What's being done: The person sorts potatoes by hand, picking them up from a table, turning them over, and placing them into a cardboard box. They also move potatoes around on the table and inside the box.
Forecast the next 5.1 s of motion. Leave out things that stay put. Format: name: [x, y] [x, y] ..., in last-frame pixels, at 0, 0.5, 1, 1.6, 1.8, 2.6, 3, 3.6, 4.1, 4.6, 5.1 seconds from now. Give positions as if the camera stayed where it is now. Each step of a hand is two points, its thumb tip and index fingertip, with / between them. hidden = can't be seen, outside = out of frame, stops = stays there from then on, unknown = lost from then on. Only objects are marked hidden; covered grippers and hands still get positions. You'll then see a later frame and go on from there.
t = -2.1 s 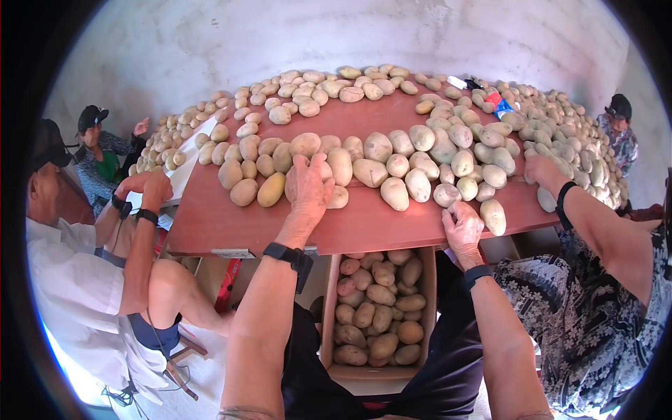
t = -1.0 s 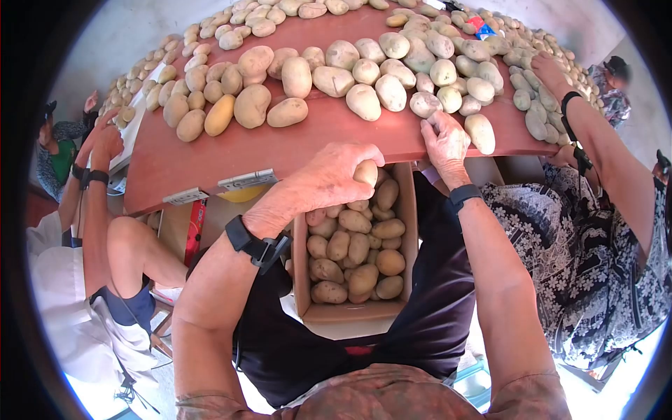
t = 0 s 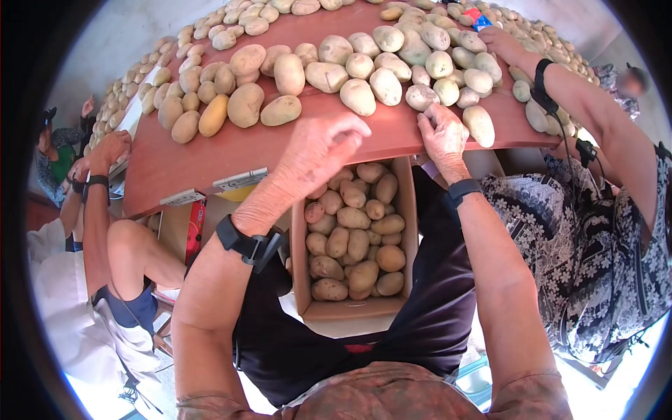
oblong beige potato: [280, 110] [280, 110] [286, 112] [362, 184] [366, 187] [349, 195] stops
round pinkish potato: [247, 59] [247, 59] [247, 59] [247, 59] [247, 59] [247, 59] [247, 59] [247, 59] [249, 57] [254, 63] [309, 105]
left hand: [356, 139]/[363, 133] [261, 86]/[264, 80] [289, 126]/[284, 96] [361, 198]/[367, 176] [370, 201]/[373, 177] [344, 137]/[352, 132] [259, 84]/[266, 78] [230, 95]/[221, 79] [253, 60]/[237, 34] [254, 71]/[254, 44] [306, 121]/[320, 88]

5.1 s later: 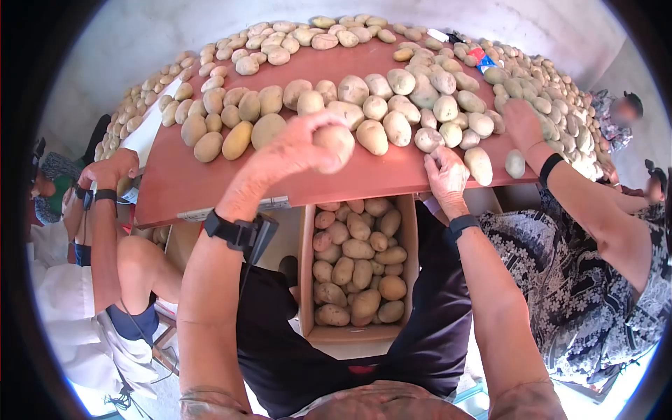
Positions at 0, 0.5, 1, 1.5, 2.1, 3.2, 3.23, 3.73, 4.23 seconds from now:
round pinkish potato: [333, 145] [335, 244] [369, 244] [353, 259] stops
long pale potato: [310, 105] [310, 105] [310, 105] [310, 105] [310, 105] [331, 128] [333, 132] [365, 230] [370, 224]
left hand: [333, 161]/[346, 132] [344, 250]/[348, 239] [363, 245]/[367, 225] [361, 227]/[362, 226] [323, 137]/[323, 118] [341, 127]/[331, 101] [347, 128]/[336, 104] [383, 220]/[385, 208] [377, 244]/[379, 222]

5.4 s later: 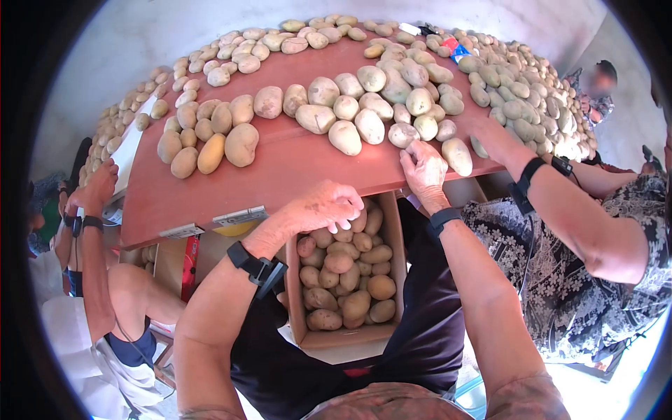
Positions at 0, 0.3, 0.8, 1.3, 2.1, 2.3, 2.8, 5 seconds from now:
oval cream potato: [344, 138] [344, 138] [346, 137] [344, 135] [344, 149] [346, 157] [370, 254] [370, 272]
left hand: [357, 211]/[359, 208] [351, 178]/[352, 172] [355, 149]/[350, 122] [352, 155]/[351, 126] [351, 166]/[350, 136] [350, 173]/[352, 144] [371, 263]/[372, 246] [231, 145]/[218, 131]

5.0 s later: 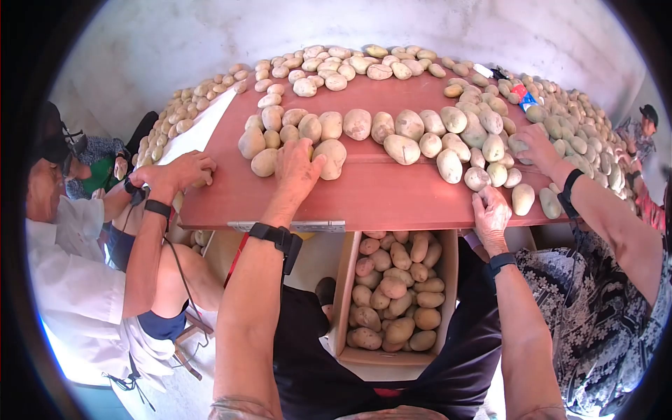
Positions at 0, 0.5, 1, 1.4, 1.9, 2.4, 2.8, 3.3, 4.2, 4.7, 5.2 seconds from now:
large tan potato: [329, 159] [334, 158] [340, 157] [346, 163] [354, 173] [406, 262] [405, 283] [403, 296] [391, 305] [384, 314] [375, 323]
left hand: [321, 157]/[309, 141] [339, 168]/[336, 145] [340, 170]/[348, 147] [346, 171]/[353, 145] [359, 189]/[362, 155] [391, 276]/[421, 250] [390, 297]/[418, 274] [393, 312]/[415, 293] [386, 321]/[400, 301] [380, 326]/[392, 309] [378, 329]/[384, 324]

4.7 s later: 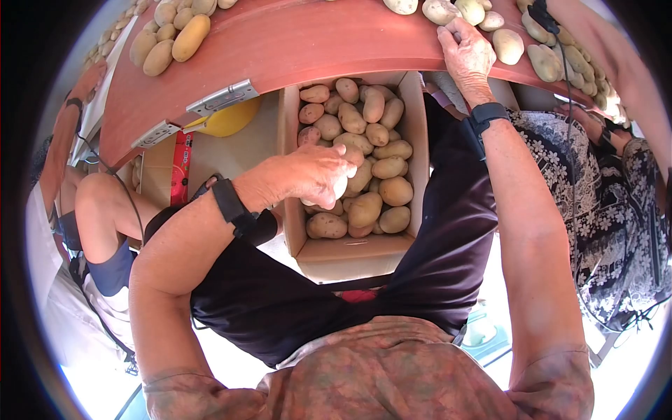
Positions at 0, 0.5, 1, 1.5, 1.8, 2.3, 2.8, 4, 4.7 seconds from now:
large tan potato: [333, 186] [323, 203] [322, 211] [349, 225] [370, 230] stops
long yellow potato: [191, 38] [191, 38] [191, 38] [191, 38] [191, 38] [191, 38] [191, 38] [279, 76] [342, 187]
left hand: [329, 204]/[343, 178] [329, 208]/[336, 200] [326, 219]/[337, 209] [338, 241]/[365, 215] [355, 248]/[385, 223] [358, 176]/[363, 164] [290, 21]/[294, 8] [263, 83]/[296, 46] [337, 195]/[347, 171]

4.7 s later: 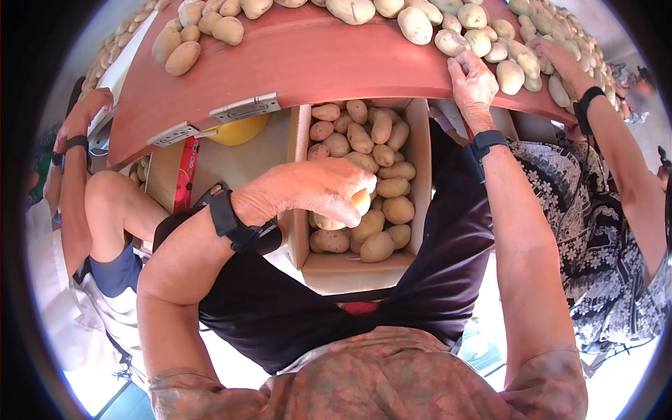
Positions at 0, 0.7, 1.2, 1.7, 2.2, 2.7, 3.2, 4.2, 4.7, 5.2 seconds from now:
long yellow potato: [349, 207] [339, 234] stops
oval brownish potato: [228, 30] [228, 30] [228, 30] [214, 31] [215, 31] [217, 41] [296, 96] [341, 139] hidden hidden
left hand: [351, 222]/[359, 198] [344, 125]/[342, 123] [175, 39]/[172, 32] [236, 40]/[226, 16] [236, 44]/[227, 25] [234, 52]/[230, 32] [293, 122]/[308, 91] [336, 172]/[341, 149] [322, 108]/[326, 92] [237, 48]/[231, 31]

